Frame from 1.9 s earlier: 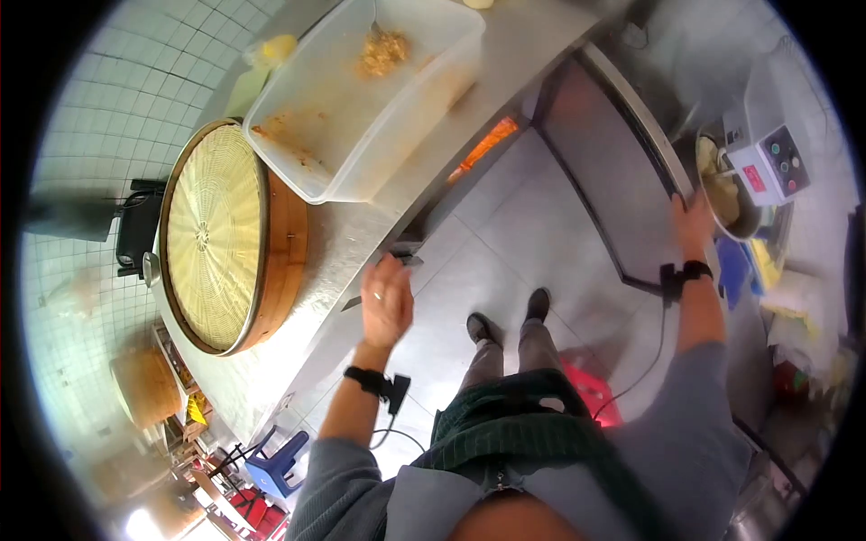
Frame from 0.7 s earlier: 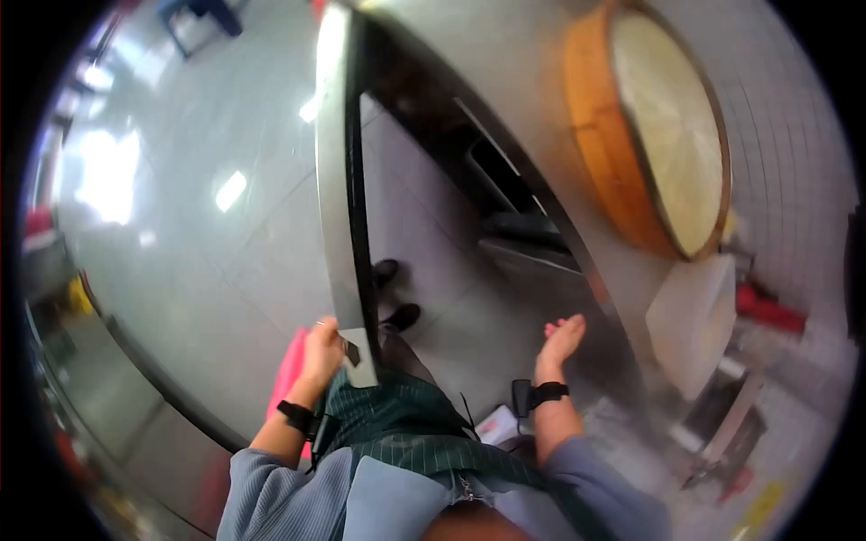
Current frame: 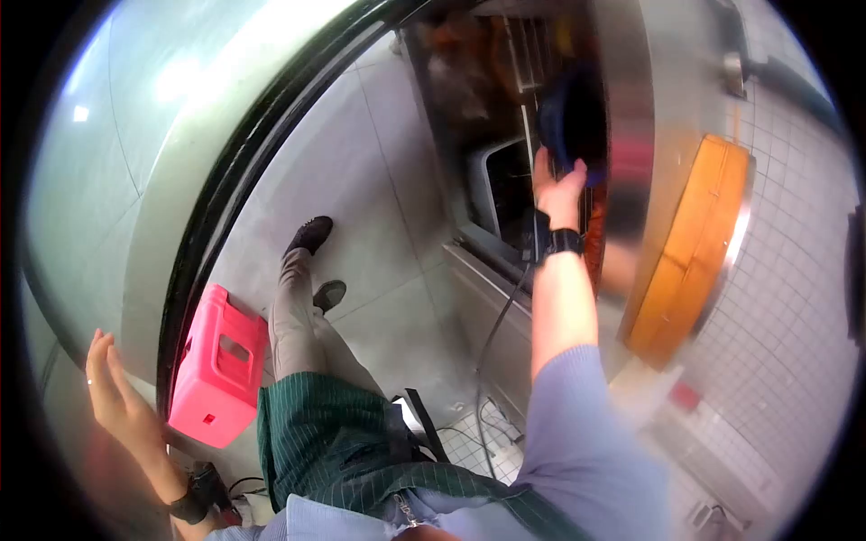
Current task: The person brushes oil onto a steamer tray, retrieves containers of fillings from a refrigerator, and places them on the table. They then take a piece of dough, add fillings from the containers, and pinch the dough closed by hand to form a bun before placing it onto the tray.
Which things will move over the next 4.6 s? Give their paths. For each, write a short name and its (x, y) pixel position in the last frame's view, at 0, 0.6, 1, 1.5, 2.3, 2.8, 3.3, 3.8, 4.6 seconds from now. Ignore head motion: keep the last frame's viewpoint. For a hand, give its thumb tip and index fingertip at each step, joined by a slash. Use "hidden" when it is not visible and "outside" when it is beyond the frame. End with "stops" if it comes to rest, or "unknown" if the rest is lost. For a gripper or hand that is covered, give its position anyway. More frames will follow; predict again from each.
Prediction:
stainless steel refrigerator door: (230, 183) (283, 136) (293, 129) (283, 146) (271, 129) (250, 130) (211, 117) (248, 128) (297, 105)
blue plastic basin of dark leaves: (574, 119) (561, 161) (502, 298) (492, 464) (560, 148) (567, 135) (575, 122) (575, 122) hidden
clear plastic tub of dark filling: (503, 187) (503, 187) (503, 187) (503, 187) (503, 187) (503, 187) (503, 185) (482, 179) (447, 209)
left hand: (107, 351)/(105, 332) (123, 351)/(119, 337) (159, 360)/(157, 345) (168, 368)/(160, 343) (141, 384)/(138, 373) (142, 391)/(132, 372) (120, 400)/(124, 389) (127, 377)/(110, 355) (407, 186)/(391, 193)
right hand: (579, 155)/(553, 151) (532, 190)/(522, 187) (463, 324)/(462, 328) (459, 454)/(457, 457) (544, 173)/(531, 164) (497, 187)/(478, 188) (478, 169)/(475, 173) (441, 215)/(445, 218) (424, 248)/(415, 249)

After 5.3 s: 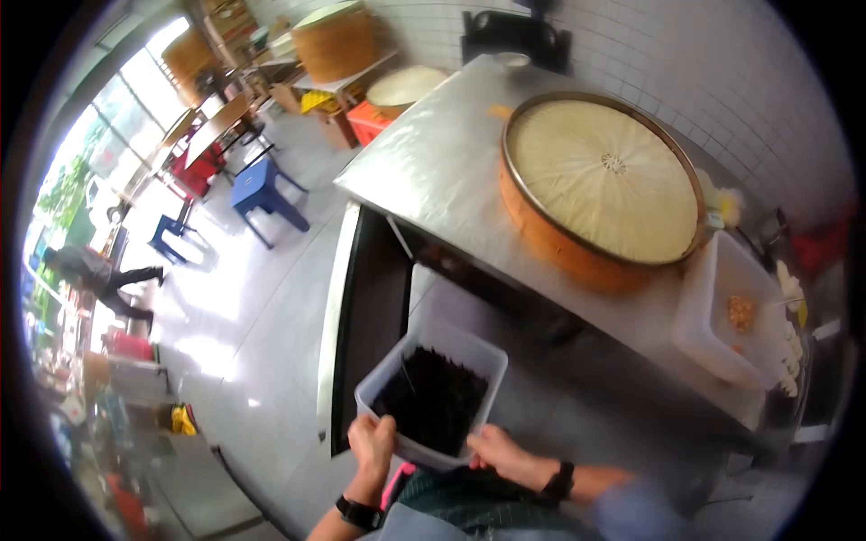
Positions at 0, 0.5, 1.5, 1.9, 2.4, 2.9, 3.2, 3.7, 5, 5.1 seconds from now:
stainless steel refrigerator door: (365, 308) (365, 308) (407, 346) (426, 323) hidden hidden hidden hidden hidden hidden
clear plastic tub of dark filling: (433, 395) (365, 274) (425, 133) (425, 133) (425, 133) (435, 122) (428, 136) (427, 139) (424, 151) (419, 157)
round bamboo steamer tray: (601, 187) (601, 187) (601, 187) (601, 187) (601, 187) (609, 181) (590, 187) (588, 192) (597, 155) (597, 152)
clear plastic tub of orange-brown filling: (733, 311) (733, 311) (733, 311) (733, 311) (733, 311) (733, 311) (733, 311) (732, 362) (728, 318) (728, 318)
metal utensil for dark filling: (409, 379) hidden hidden hidden hidden (398, 110) (390, 125) (392, 128) (389, 138) (384, 139)
left hand: (385, 417)/(381, 427) (301, 320)/(309, 327) (337, 400)/(342, 412) (435, 377)/(427, 384) (403, 217)/(408, 228) (410, 163)/(418, 187) (414, 173)/(416, 194) (407, 173)/(405, 190) (376, 196)/(378, 205) (369, 200)/(371, 208)
right hand: (468, 435)/(468, 439) (431, 322)/(430, 328) (493, 196)/(491, 190) (663, 278)/(662, 259) (671, 309)/(680, 275) (630, 276)/(641, 275) (590, 279)/(599, 273) (729, 405)/(739, 412) (640, 236)/(656, 226) (628, 231)/(639, 221)

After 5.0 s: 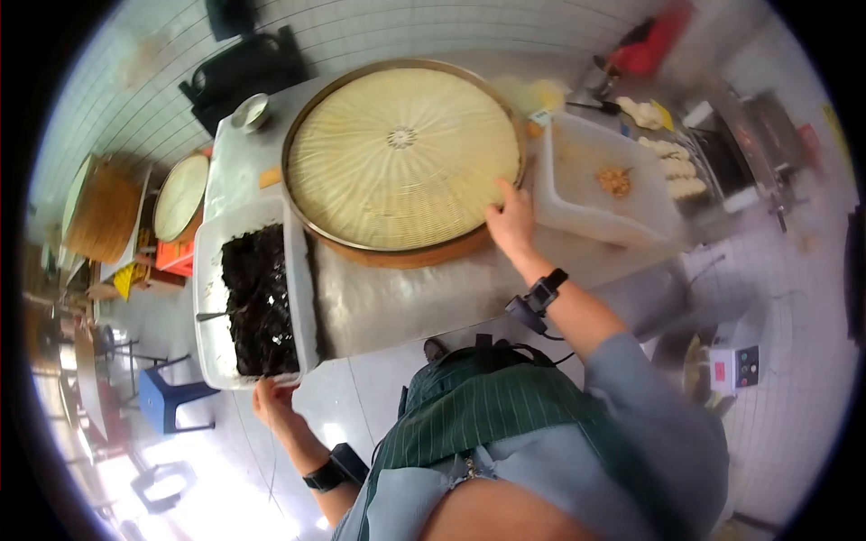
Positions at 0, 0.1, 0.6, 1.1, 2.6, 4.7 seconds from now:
clear plastic tub of dark filling: (254, 295) (255, 303) (266, 314) (270, 314) (422, 151) (438, 140)
round bamboo steamer tray: (403, 160) (400, 158) (355, 148) (269, 134) stops
clear plastic tub of orange-brown filling: (606, 181) (606, 181) (606, 181) (606, 181) (555, 134) (565, 114)
small metal bowl of white filling with spoon: (250, 112) (250, 112) (250, 112) (250, 112) (250, 112) (210, 113)
metal utensil for dark filling: (219, 314) (216, 317) (224, 330) (228, 327) (374, 143) hidden
left hand: (263, 373)/(271, 377) (260, 380)/(269, 383) (275, 403)/(278, 403) (271, 411)/(277, 412) (422, 206)/(426, 222) (193, 137)/(196, 123)
right hand: (493, 201)/(500, 178) (481, 207)/(482, 188) (412, 183)/(415, 172) (526, 156)/(533, 132) (526, 141)/(533, 138) (545, 265)/(554, 263)

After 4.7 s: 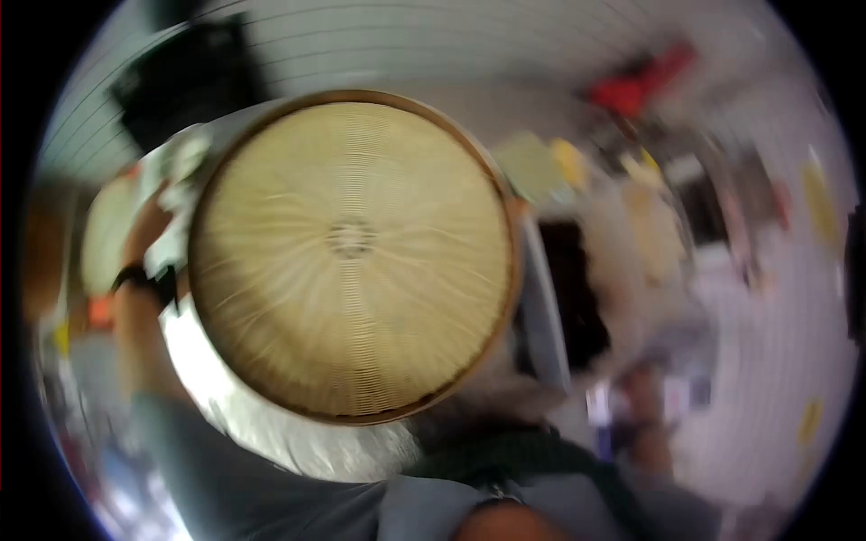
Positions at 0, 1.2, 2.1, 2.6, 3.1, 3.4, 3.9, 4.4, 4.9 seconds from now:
clear plastic tub of dark filling: (566, 291) (566, 291) (566, 291) (566, 291) (566, 291) (566, 291) (580, 287) (569, 247) (583, 245)
round bamboo steamer tray: (352, 254) (352, 254) (352, 254) (367, 258) (307, 338) (306, 358) stops
small metal bowl of white filling with spoon: (187, 160) (474, 482) (632, 352) (613, 345) (607, 367) (604, 374) (606, 368) (614, 353) (617, 356)
metal utensil for dark filling: hidden (568, 315) (568, 315) hidden hidden hidden (573, 310) (561, 265) hidden
left hand: (167, 207)/(169, 182) (417, 531)/(412, 529) (623, 377)/(631, 364) (452, 399)/(445, 394) (387, 478)/(376, 484) (360, 493)/(357, 489) (554, 327)/(540, 337) (543, 283)/(529, 291) (582, 277)/(579, 286)
right hand: (623, 379)/(628, 377) (648, 332)/(630, 331) (632, 350)/(632, 329) (628, 349)/(624, 331) (621, 368)/(617, 352) (617, 369)/(611, 355) (612, 363)/(605, 348) (615, 351)/(610, 331) (614, 348)/(608, 328)

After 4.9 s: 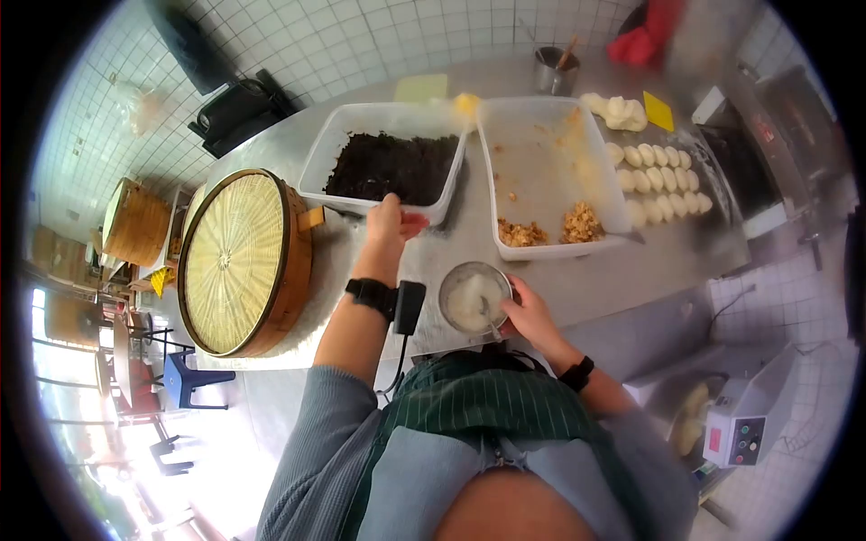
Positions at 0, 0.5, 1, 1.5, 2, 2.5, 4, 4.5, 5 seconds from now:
clear plastic tub of dark filling: (387, 162) (404, 157) (398, 171) (400, 178) stops
small metal bowl of white filling with spoon: (475, 298) (446, 267) (430, 250) (438, 251) (442, 244) stops
piece of white dough: hidden hidden hidden hidden (610, 192) (607, 191) (517, 291) (517, 303) (523, 298)
left hand: (395, 193)/(406, 205) (419, 177)/(425, 181) (353, 223)/(349, 211) (412, 268)/(417, 274) (453, 302)/(458, 313) (520, 289)/(518, 294) (509, 285)/(508, 296) (526, 272)/(521, 274) (516, 288)/(511, 296)
right hand: (503, 297)/(501, 273) (472, 270)/(478, 249) (627, 265)/(635, 256) (638, 196)/(645, 178) (636, 207)/(635, 197) (617, 189)/(613, 181) (528, 326)/(517, 302) (533, 331)/(524, 307) (543, 304)/(540, 291)

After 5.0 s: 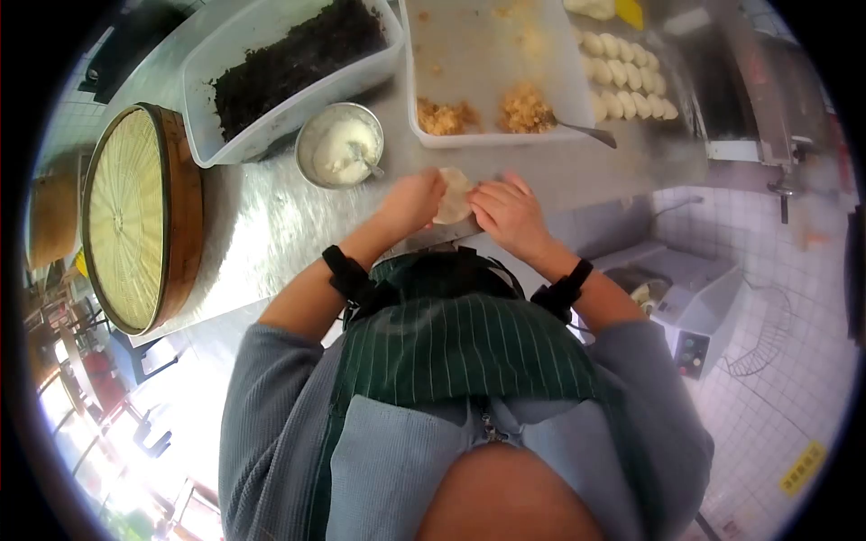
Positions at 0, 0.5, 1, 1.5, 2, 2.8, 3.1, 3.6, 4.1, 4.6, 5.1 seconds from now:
piece of white dough: (452, 196) (439, 197) (415, 209) (427, 51) (428, 55) (468, 75) (434, 70) (324, 156) (190, 189) (188, 123) (178, 129)
metal fork: (582, 130) (582, 130) (548, 122) (513, 116) (477, 112) (533, 92) (549, 98) (550, 109) hidden hidden hidden
metal utensil for dark filling: hidden hidden hidden hidden hidden hidden hidden hidden (269, 74) (283, 67) (294, 61)
left hand: (443, 185)/(437, 195) (423, 168)/(420, 168) (399, 174)/(424, 172) (435, 45)/(435, 37) (440, 48)/(434, 39) (501, 63)/(489, 54) (463, 70)/(449, 49) (275, 138)/(315, 113) (169, 180)/(184, 158) (166, 112)/(178, 101) (153, 122)/(167, 108)
right hand: (479, 206)/(474, 190) (450, 191)/(459, 182) (583, 109)/(593, 90) (544, 94)/(550, 94) (527, 106)/(536, 114) (584, 110)/(581, 123) (608, 125)/(612, 139) (596, 105)/(596, 108) (285, 67)/(300, 45) (308, 23)/(313, 25) (309, 44)/(322, 47)

